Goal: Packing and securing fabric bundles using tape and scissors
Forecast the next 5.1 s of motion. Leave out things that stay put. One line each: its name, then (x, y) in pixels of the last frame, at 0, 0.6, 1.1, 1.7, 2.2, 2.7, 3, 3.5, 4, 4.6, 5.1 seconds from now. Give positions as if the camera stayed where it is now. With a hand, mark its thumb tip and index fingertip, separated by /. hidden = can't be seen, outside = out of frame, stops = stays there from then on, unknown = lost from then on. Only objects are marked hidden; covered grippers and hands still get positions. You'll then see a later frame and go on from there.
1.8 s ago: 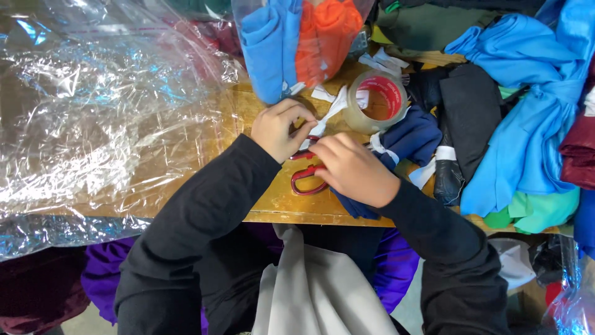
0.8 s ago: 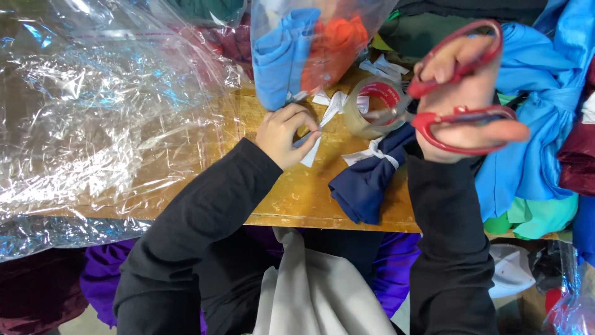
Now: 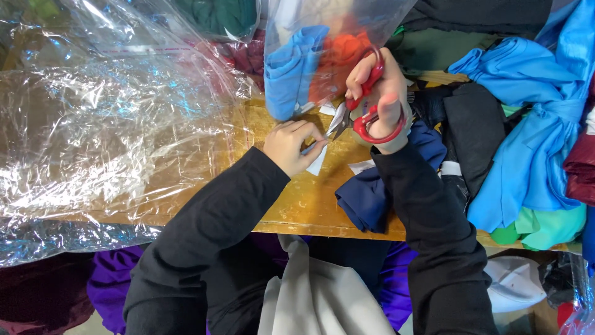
red-handled scissors: (363, 107) (360, 108) (359, 111) (362, 111) (376, 101) (379, 120) (369, 122) (366, 122) (365, 125) stops
right hand: (390, 100)/(362, 81) (381, 98)/(360, 85) (380, 98)/(362, 90) (385, 91)/(368, 92) (423, 88)/(386, 64) (434, 124)/(397, 98) (417, 125)/(385, 100) (407, 124)/(376, 103) (408, 124)/(375, 110) stops

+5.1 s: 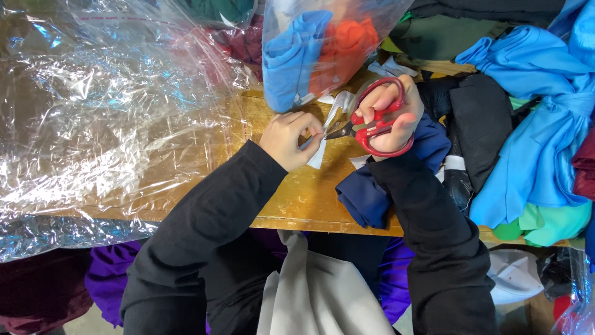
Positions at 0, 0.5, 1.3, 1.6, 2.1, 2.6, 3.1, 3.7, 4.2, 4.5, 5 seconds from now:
red-handled scissors: (365, 123) (362, 126) (334, 181) (333, 191) (380, 181) (373, 183) stops
roll of clear tape: (360, 100) (360, 100) (360, 100) (360, 100) (360, 100) (360, 100) (381, 112) stops
white fabric strip: (328, 121) (326, 121) (327, 116) (328, 117) (317, 159) stops
left hand: (320, 135)/(318, 134) (316, 128)/(315, 125) (323, 134)/(318, 108) (321, 132)/(318, 109) (316, 125)/(317, 101) (346, 116)/(359, 108) (348, 107)/(359, 93) stops
right hand: (417, 119)/(379, 107) (405, 132)/(373, 111) (337, 244)/(318, 182) (335, 252)/(315, 191) (374, 200)/(371, 170) (441, 97)/(441, 96) (371, 96)/(374, 67) (368, 93)/(370, 76) (369, 94)/(372, 74) (368, 93)/(371, 74) (364, 91)/(370, 74)

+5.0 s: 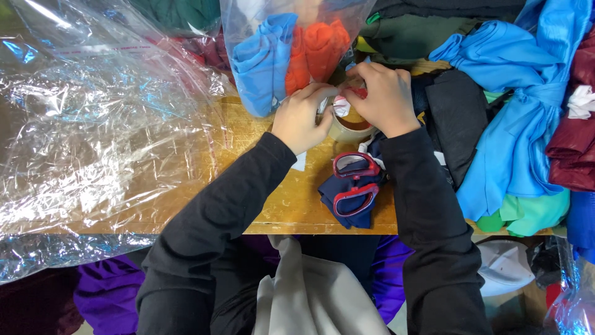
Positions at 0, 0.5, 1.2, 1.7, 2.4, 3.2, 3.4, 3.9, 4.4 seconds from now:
roll of clear tape: (351, 113) (349, 113) (348, 117) (347, 117) (345, 118) (342, 118) (341, 117) (357, 115) (364, 116)
white fabric strip: (299, 161) (299, 161) (299, 161) (299, 161) (299, 161) (299, 161) (310, 107) (316, 116) (308, 123)
left hand: (331, 108)/(339, 93) (323, 105)/(336, 91) (321, 105)/(336, 87) (323, 110)/(334, 98) (322, 106)/(331, 94) (309, 115)/(316, 88) (302, 122)/(306, 88) (314, 136)/(313, 104) (268, 137)/(274, 131)
right hand: (343, 92)/(348, 75) (343, 92)/(349, 83) (340, 91)/(345, 85) (341, 99)/(345, 86) (340, 92)/(345, 86) (337, 95)/(345, 90) (341, 98)/(349, 88) (365, 90)/(357, 81) (372, 93)/(366, 85)

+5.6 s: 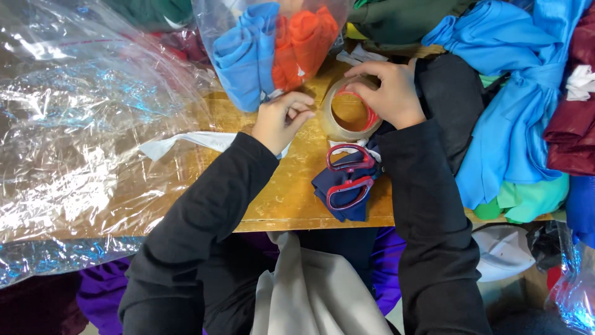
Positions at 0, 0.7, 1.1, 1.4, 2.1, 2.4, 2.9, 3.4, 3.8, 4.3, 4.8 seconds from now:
red-handled scissors: (351, 174) (351, 174) (351, 174) (351, 174) (351, 174) (351, 174) (351, 174) (342, 176) (369, 138) (331, 80) (311, 80)
roll of clear tape: (351, 109) (355, 107) (353, 107) (350, 96) (348, 93) (351, 92) (350, 86) (330, 94) stops
left hand: (314, 114)/(312, 103) (308, 114)/(308, 112) (304, 114)/(307, 106) (307, 115)/(301, 92) (305, 115)/(302, 100) (308, 121)/(307, 107) (299, 120)/(298, 103) (295, 118)/(290, 96) (297, 120)/(295, 97) (292, 115)/(292, 98) (292, 116)/(292, 98)
right hand: (349, 80)/(347, 79) (395, 97)/(408, 78) (375, 106)/(397, 73) (375, 83)/(394, 63) (372, 74)/(389, 60) (375, 72)/(393, 62) (377, 71)/(393, 63) (335, 191)/(331, 160) (346, 161)/(351, 131) (351, 95)/(334, 42) (323, 83)/(313, 45)

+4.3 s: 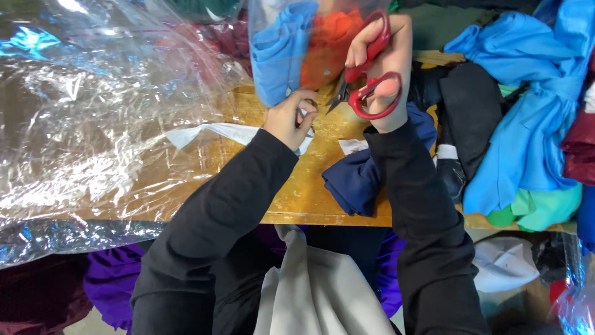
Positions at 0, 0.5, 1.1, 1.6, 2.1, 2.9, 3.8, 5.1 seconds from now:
red-handled scissors: (363, 79) (344, 78) (352, 77) (343, 78) (341, 78) (340, 80) (343, 76) (355, 80)
left hand: (311, 114)/(313, 98) (311, 115)/(314, 97) (311, 110)/(314, 102) (310, 113)/(314, 110) (312, 114)/(315, 109) (312, 112)/(314, 109) (312, 113)/(312, 106) (310, 111)/(310, 105)
right hand: (389, 92)/(370, 43) (363, 79)/(348, 45) (374, 72)/(359, 42) (354, 76)/(345, 48) (351, 74)/(342, 47) (346, 71)/(343, 52) (355, 66)/(346, 44) (380, 72)/(363, 44)

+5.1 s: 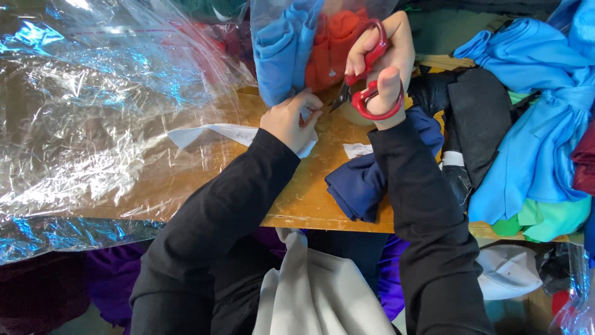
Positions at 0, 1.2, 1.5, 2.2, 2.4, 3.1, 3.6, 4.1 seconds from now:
red-handled scissors: (363, 82) (351, 86) (347, 88) (346, 89) (346, 90) stops
right hand: (390, 75)/(372, 46) (370, 77)/(358, 55) (359, 82)/(351, 61) (355, 78)/(351, 66) (355, 75)/(350, 67) (351, 78)/(349, 73) (352, 80)/(351, 72) (349, 85)/(344, 79)

